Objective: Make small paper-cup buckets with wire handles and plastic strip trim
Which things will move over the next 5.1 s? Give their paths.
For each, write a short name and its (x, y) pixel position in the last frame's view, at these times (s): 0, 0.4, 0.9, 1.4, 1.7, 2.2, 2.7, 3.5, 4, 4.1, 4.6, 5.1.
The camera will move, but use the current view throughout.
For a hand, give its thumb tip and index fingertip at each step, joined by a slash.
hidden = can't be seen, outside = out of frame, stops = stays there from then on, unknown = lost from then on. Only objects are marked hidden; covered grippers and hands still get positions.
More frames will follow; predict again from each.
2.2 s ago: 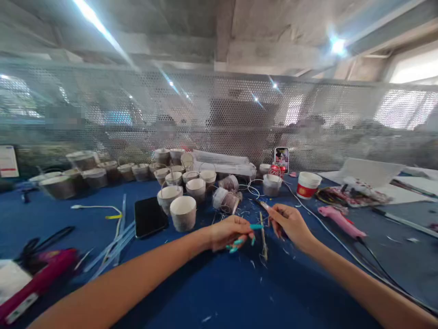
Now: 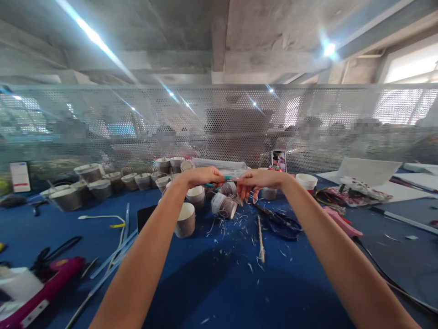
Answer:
thin wire handle: (233, 181) (231, 130) (256, 146) (257, 157) (236, 168) (240, 165) (235, 160) (232, 160) (231, 161) stops
left hand: (231, 183)/(219, 188) (222, 154)/(219, 162) (245, 174)/(243, 183) (233, 171)/(225, 179) (236, 173)/(230, 181) (234, 167)/(228, 175) (228, 159)/(223, 168) unknown
right hand: (235, 183)/(241, 195) (256, 147)/(260, 169) (261, 139)/(255, 166) (273, 128)/(266, 149) (237, 169)/(252, 181) (237, 163)/(245, 175) (237, 155)/(245, 169) (237, 157)/(247, 168) (237, 158)/(246, 167) (237, 158)/(246, 167) (236, 160)/(247, 170) (236, 162)/(248, 171)

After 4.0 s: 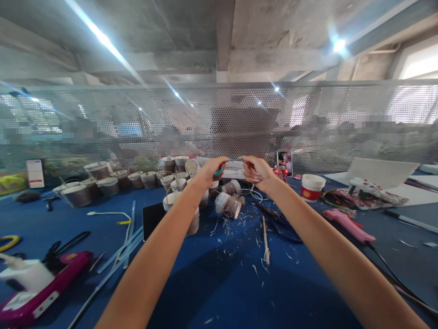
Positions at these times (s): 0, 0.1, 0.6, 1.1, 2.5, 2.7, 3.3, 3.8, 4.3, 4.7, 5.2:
left hand: (228, 160)/(221, 167) (228, 159)/(222, 167) (229, 159)/(222, 167) (228, 160)/(221, 166) (231, 161)/(224, 170) (231, 160)/(225, 169) (225, 158)/(228, 160) stops
right hand: (242, 157)/(251, 166) (241, 157)/(251, 166) (241, 159)/(252, 169) (241, 160)/(253, 170) (242, 157)/(246, 166) (243, 156)/(243, 164) (241, 159)/(244, 170) (240, 164)/(250, 175) stops

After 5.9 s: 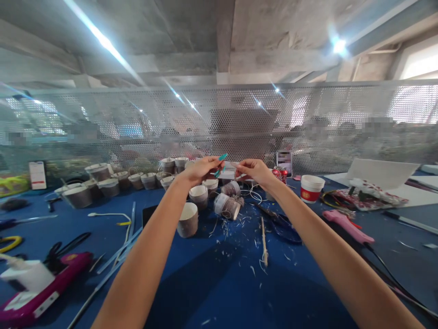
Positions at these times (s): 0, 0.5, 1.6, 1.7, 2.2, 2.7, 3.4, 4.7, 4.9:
thin wire handle: (231, 163) (204, 182) (187, 194) (188, 193) (190, 194) (189, 196) (190, 199) stops
left hand: (225, 160)/(222, 166) (204, 177)/(201, 180) (184, 185)/(184, 192) (184, 183)/(184, 191) (190, 191)/(188, 197) (187, 196)/(183, 205) (189, 198)/(186, 208) (186, 199)/(183, 201) (186, 199)/(183, 201)
right hand: (235, 166)/(237, 171) (203, 191)/(209, 191) (191, 202)/(196, 205) (193, 201)/(196, 204) (196, 201)/(198, 205) (194, 192)/(196, 209) stops

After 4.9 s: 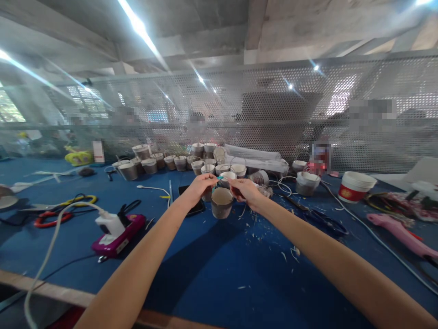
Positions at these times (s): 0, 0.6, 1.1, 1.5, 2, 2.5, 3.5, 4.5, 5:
paper cup with grey wrap: (222, 203) (222, 203) (223, 204) (223, 204) (223, 203) (223, 204) (241, 201) (259, 211) (260, 212)
thin wire handle: (223, 182) (223, 182) (223, 182) (224, 182) (225, 181) (225, 181) (253, 213) (261, 227) (262, 227)
pink hot glue gun: (402, 234) (402, 234) (402, 234) (402, 234) (402, 234) (402, 234) (402, 234) (387, 208) (356, 201)
left hand: (221, 180)/(217, 182) (224, 180)/(217, 185) (221, 180)/(216, 184) (221, 180)/(219, 183) (221, 179)/(218, 184) (225, 179)/(219, 188) (240, 215)/(240, 190) (252, 230)/(270, 205) (266, 245)/(269, 205)
right hand: (226, 177)/(232, 190) (227, 178)/(227, 188) (229, 177)/(227, 186) (227, 178)/(230, 189) (230, 175)/(230, 188) (228, 179)/(230, 187) (268, 175)/(265, 184) (371, 208)/(378, 212) (349, 198)/(327, 205)

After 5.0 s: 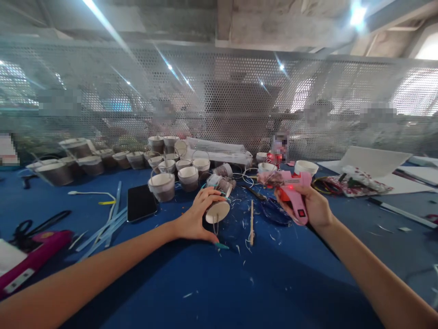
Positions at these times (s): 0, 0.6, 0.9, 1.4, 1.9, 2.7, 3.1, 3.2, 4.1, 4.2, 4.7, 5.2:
pink hot glue gun: (293, 190) (252, 217) (244, 215) (248, 215) stops
left hand: (219, 245)/(225, 201) (221, 241)/(225, 199) (221, 239)/(226, 202) (220, 233)/(226, 199) stops
right hand: (291, 187)/(275, 196) (248, 221)/(252, 231) (239, 219)/(245, 231) (241, 220)/(244, 229) (242, 221)/(249, 232) (243, 221)/(250, 231) (242, 221)/(251, 232) (242, 221)/(247, 231) (243, 224)/(246, 230) stops

